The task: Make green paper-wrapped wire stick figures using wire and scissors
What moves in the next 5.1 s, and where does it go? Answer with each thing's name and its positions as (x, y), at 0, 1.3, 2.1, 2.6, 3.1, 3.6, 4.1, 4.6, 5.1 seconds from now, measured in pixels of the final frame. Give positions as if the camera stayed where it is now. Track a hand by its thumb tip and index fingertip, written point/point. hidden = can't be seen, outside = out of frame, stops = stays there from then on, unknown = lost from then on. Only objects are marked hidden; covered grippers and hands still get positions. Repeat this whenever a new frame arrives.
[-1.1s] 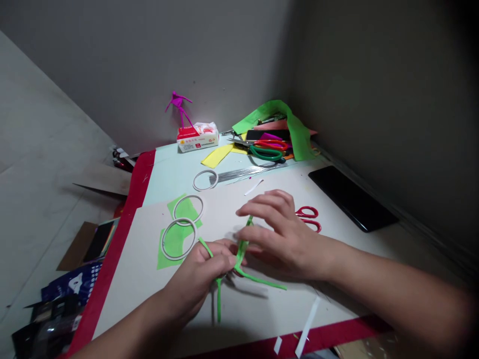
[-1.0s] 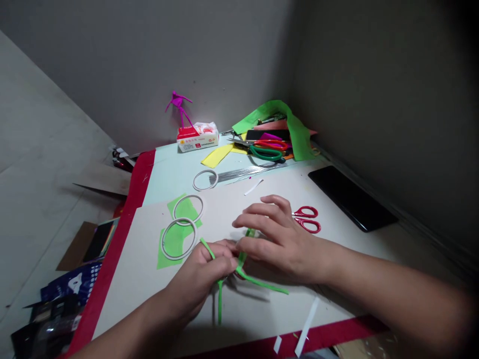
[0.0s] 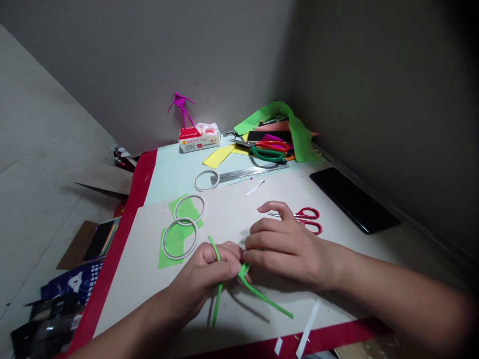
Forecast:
green paper-wrapped wire stick figure: (234, 272) (232, 255) (237, 266) (250, 286) (262, 300) (259, 301) (259, 293) (260, 294) (257, 288)
left hand: (240, 267)/(247, 282) (250, 266)/(230, 277) (251, 276)/(245, 293) (258, 293)/(256, 308) (258, 292)/(257, 306) (247, 288)/(252, 301) (245, 287)/(252, 297) (238, 285)/(253, 294) (241, 281)/(249, 291)
right hand: (256, 259)/(249, 260) (249, 248)/(239, 250) (252, 262)/(250, 269) (264, 284)/(263, 294) (270, 300)/(268, 302) (261, 306)/(261, 302) (252, 289)/(259, 297) (255, 289)/(259, 293) (250, 287)/(257, 312)

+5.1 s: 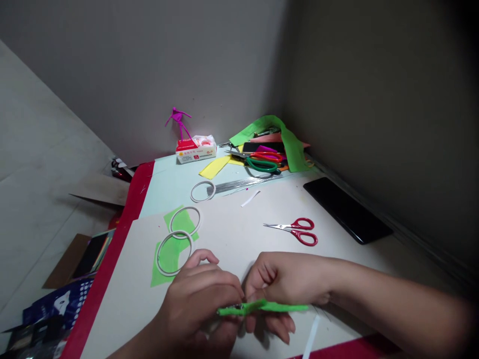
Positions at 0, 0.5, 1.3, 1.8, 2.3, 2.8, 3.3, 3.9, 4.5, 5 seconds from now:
green paper-wrapped wire stick figure: (251, 307) (217, 269) (204, 248) (207, 258) (211, 257) (203, 250) (196, 248) (202, 253) (224, 296) (198, 268)
left hand: (234, 301)/(242, 312) (223, 271)/(230, 284) (214, 248)/(211, 256) (219, 258)/(213, 280) (222, 258)/(217, 281) (213, 250)/(211, 271) (207, 245)/(208, 250) (211, 250)/(213, 260) (242, 279)/(245, 299) (209, 248)/(212, 253)
right hand: (244, 307)/(251, 335) (250, 277)/(238, 266) (252, 240)/(241, 227) (244, 242)/(252, 250) (245, 239)/(248, 251) (243, 232)/(252, 241) (233, 254)/(229, 257) (234, 264)/(232, 254) (246, 256)/(237, 243) (315, 234)/(314, 241)

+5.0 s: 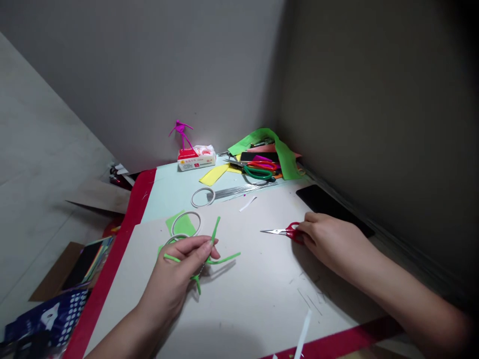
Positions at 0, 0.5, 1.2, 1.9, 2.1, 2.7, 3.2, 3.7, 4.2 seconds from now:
green paper-wrapped wire stick figure: (204, 259) (194, 267) (198, 265) (201, 271) (201, 270) (196, 262) (198, 258) (209, 269) (215, 276)
small red-handled scissors: (289, 231) (255, 234) (251, 255) (250, 255) (250, 253) (255, 229) (247, 241) (255, 230) (257, 230)
left hand: (213, 242)/(215, 247) (207, 245)/(210, 263) (216, 244)/(215, 255) (222, 250)/(218, 267) (222, 249)/(217, 265) (212, 236)/(211, 249) (208, 231)/(211, 238) (224, 241)/(231, 259) (237, 254)/(234, 282)
right hand: (304, 232)/(303, 240) (259, 251)/(270, 254) (246, 275)/(266, 271) (246, 273)/(269, 272) (244, 273)/(267, 270) (243, 249)/(244, 244) (234, 254)/(241, 244) (241, 245)/(246, 232) (244, 242)/(247, 227)

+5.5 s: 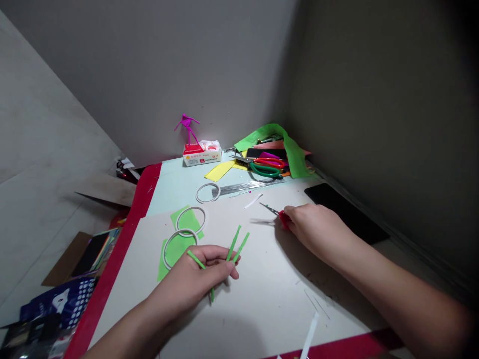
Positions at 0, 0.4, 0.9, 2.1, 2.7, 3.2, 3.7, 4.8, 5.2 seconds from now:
green paper-wrapped wire stick figure: (221, 269) (220, 268) (247, 217) (238, 256) (241, 257) (237, 243) (246, 248) (238, 255) (238, 257)
small red-handled scissors: (280, 215) (271, 219) (275, 219) stops
left hand: (236, 263)/(239, 269) (236, 261)/(241, 263) (215, 235)/(233, 240) (255, 267)/(251, 294) (249, 271)/(255, 289) (249, 260)/(257, 272) (253, 265)/(260, 285) (240, 257)/(244, 268) (241, 259)/(244, 274)
right hand: (290, 222)/(294, 229) (276, 219)/(268, 215) (253, 236)/(248, 246) (241, 286)/(243, 264) (248, 245)/(255, 255) (246, 248)/(241, 240) (250, 263)/(254, 262) (240, 257)/(246, 269) (240, 265)/(248, 272)

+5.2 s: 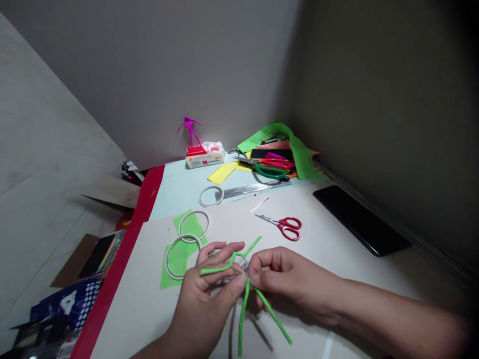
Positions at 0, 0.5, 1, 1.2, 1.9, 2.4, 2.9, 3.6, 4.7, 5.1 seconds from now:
green paper-wrapped wire stick figure: (244, 271) (245, 272) (229, 268) (233, 272) (240, 262) (247, 250) (249, 244) (241, 271) stops
green paper square: (174, 266) (174, 266) (174, 266) (174, 266) (174, 266) (174, 266) (174, 266) (174, 266) (177, 302) (211, 264)
long white tape strip: (329, 345) (329, 345) outside hidden hidden hidden hidden hidden hidden hidden
left hand: (247, 273)/(251, 291) (248, 271)/(255, 287) (231, 267)/(236, 276) (234, 274)/(240, 286) (251, 286)/(255, 300) (254, 306)/(255, 332) (232, 286)/(239, 313) (160, 243)/(163, 228) (155, 238)/(157, 228) (160, 255)/(176, 312)
right hand: (247, 281)/(256, 289) (248, 280)/(255, 288) outside (263, 295)/(261, 302) (249, 280)/(257, 280) (253, 269)/(259, 273) (259, 259)/(258, 257) (196, 331)/(200, 337) (177, 314)/(171, 325) (223, 282)/(218, 291)

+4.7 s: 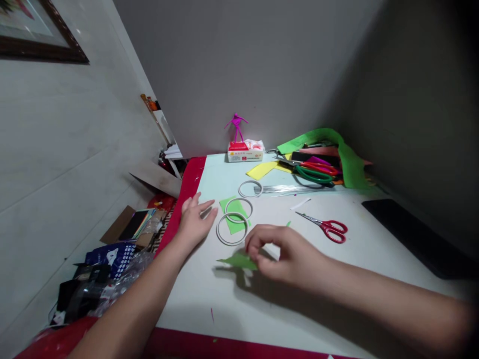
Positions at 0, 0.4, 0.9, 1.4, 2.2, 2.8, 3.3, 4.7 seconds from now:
green paper square: (239, 260) (273, 237) (288, 233) (300, 254) (297, 245) (297, 255) (300, 266) (306, 238)
left hand: (216, 210)/(215, 203) (248, 214)/(255, 260) (310, 232)/(307, 251) (306, 242)/(308, 258) (308, 237)/(301, 254) (308, 245)/(303, 260) (306, 249)/(308, 262) (275, 232)/(275, 233)
right hand: (258, 260)/(256, 265) (305, 242)/(303, 246) (330, 226)/(315, 230) (316, 236)/(305, 235) (320, 236)/(309, 222) (311, 242)/(305, 239) (310, 248)/(310, 255) (313, 219)/(316, 226)

